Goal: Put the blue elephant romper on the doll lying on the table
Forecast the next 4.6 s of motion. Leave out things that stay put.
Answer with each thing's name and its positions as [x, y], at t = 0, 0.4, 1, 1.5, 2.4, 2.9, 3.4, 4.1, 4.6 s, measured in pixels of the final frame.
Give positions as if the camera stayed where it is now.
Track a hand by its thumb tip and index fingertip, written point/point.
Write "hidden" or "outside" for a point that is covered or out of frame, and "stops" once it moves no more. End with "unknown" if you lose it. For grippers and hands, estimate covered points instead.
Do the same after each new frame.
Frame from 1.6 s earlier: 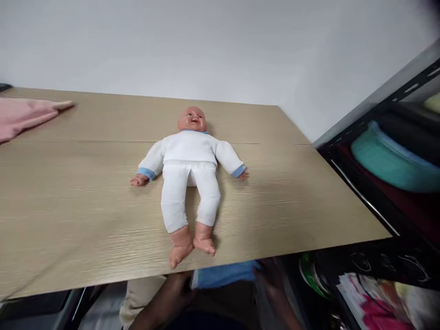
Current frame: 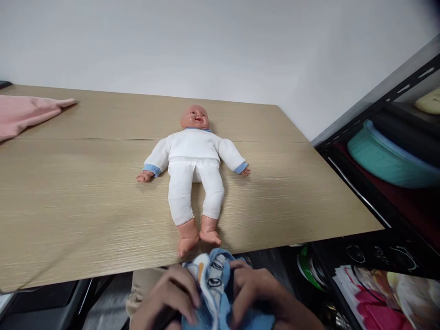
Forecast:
blue elephant romper: [217, 295] [206, 294] [205, 275] [209, 260] [208, 274] [212, 274] [207, 266] [202, 260] [192, 270]
right hand: outside outside/[254, 328] [210, 296]/[206, 235] [226, 231]/[228, 225] [220, 285]/[215, 266] [239, 308]/[238, 281] [241, 327]/[204, 278] [228, 290]/[190, 264] [197, 319]/[180, 267]

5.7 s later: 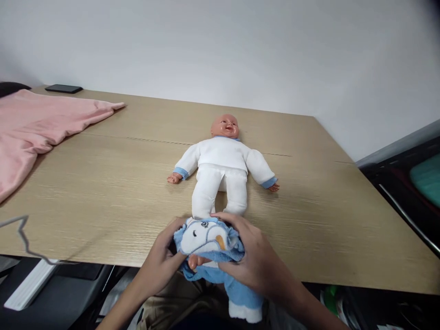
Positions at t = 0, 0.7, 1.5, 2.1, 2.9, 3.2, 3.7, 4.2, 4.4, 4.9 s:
blue elephant romper: [214, 252] [216, 228] [240, 241] [246, 251] [248, 251] [242, 235] [247, 232] [248, 238] [247, 234] [252, 243]
left hand: [193, 242]/[196, 228] [190, 240]/[199, 213] [232, 235]/[228, 213] [240, 267]/[232, 242] [239, 265]/[229, 257] [244, 244]/[240, 238] [253, 234]/[251, 228] [254, 260]/[241, 255] [252, 237]/[247, 237] [241, 240]/[238, 237]
right hand: [221, 258]/[212, 218] [217, 245]/[212, 214] [244, 218]/[247, 222] [269, 242]/[250, 232] [262, 271]/[243, 254] [258, 248]/[240, 231] [257, 235]/[247, 215] [252, 250]/[243, 219] [256, 241]/[252, 228] [258, 257]/[260, 258]

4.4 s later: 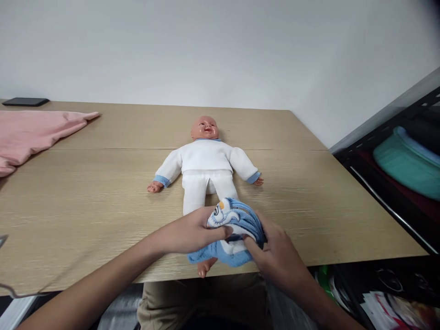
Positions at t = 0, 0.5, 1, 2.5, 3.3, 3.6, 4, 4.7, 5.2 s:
blue elephant romper: [232, 231] [239, 239] [236, 248] [230, 227] [225, 221] [228, 224] [216, 225] [214, 203] [214, 195]
left hand: [235, 234]/[231, 235] [227, 238]/[225, 235] [225, 252]/[225, 234] [224, 233]/[224, 215] [228, 223]/[231, 218] [222, 232]/[218, 213] [189, 229]/[188, 226] [193, 181]/[189, 183] [191, 176]/[189, 177]
right hand: [242, 236]/[238, 224] [245, 251]/[247, 253] [244, 263]/[233, 242] [234, 223]/[232, 211] [241, 234]/[238, 217] [252, 213]/[241, 211] [232, 198]/[232, 198] [230, 176]/[231, 179] [231, 170]/[234, 174]

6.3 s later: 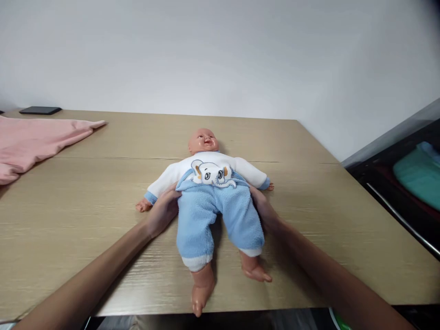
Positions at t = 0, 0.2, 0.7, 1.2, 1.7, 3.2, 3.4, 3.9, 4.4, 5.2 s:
blue elephant romper: [217, 204] [216, 211] [209, 208] [205, 204] [211, 203] [196, 192] [195, 193] [201, 203] [205, 208] [218, 204]
baby doll: [212, 190] [213, 195] [208, 193] [207, 188] [207, 188] [204, 179] [204, 180] [201, 183] [206, 186] [215, 184]
left hand: [186, 193]/[191, 187] [183, 190]/[189, 184] [178, 179]/[177, 187] [186, 171]/[182, 176] [186, 163]/[182, 167] [169, 156]/[167, 163] [164, 158]/[164, 163] [175, 143]/[176, 147] [182, 147]/[179, 150] unknown
right hand: [243, 184]/[233, 186] [247, 184]/[239, 187] [238, 178]/[237, 179] [219, 171]/[217, 171] [225, 163]/[229, 171] [193, 150]/[185, 147] [195, 148]/[186, 145] [182, 155]/[175, 160] [188, 150]/[189, 155] [199, 148]/[203, 153]

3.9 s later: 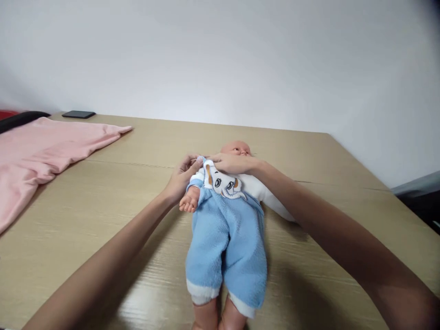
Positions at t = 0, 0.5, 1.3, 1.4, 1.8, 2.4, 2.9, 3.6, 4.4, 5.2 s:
blue elephant romper: [226, 229] [227, 233] [242, 229] [242, 229] [249, 230] [249, 227] [248, 234] [251, 233] [251, 235] [242, 240]
baby doll: [228, 207] [231, 208] [240, 206] [241, 206] [245, 206] [245, 206] [247, 210] [249, 207] [252, 209] [244, 211]
right hand: [207, 171]/[199, 176] [212, 165]/[213, 170] [223, 164]/[226, 168] [226, 162]/[228, 167] [239, 165]/[240, 165] [259, 182]/[260, 189] [282, 193]/[284, 185] [296, 186]/[305, 173] [290, 187]/[279, 189] [271, 174]/[266, 178]

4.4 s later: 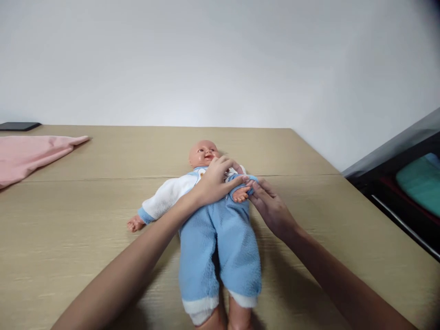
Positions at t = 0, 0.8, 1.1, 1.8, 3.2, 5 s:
left hand: [247, 177]/[242, 177] [237, 175]/[237, 171] [229, 170]/[231, 164] [222, 170]/[226, 168] [183, 199]/[182, 209] [255, 184]/[253, 171]
right hand: [251, 183]/[244, 186] [238, 172]/[236, 176] unknown

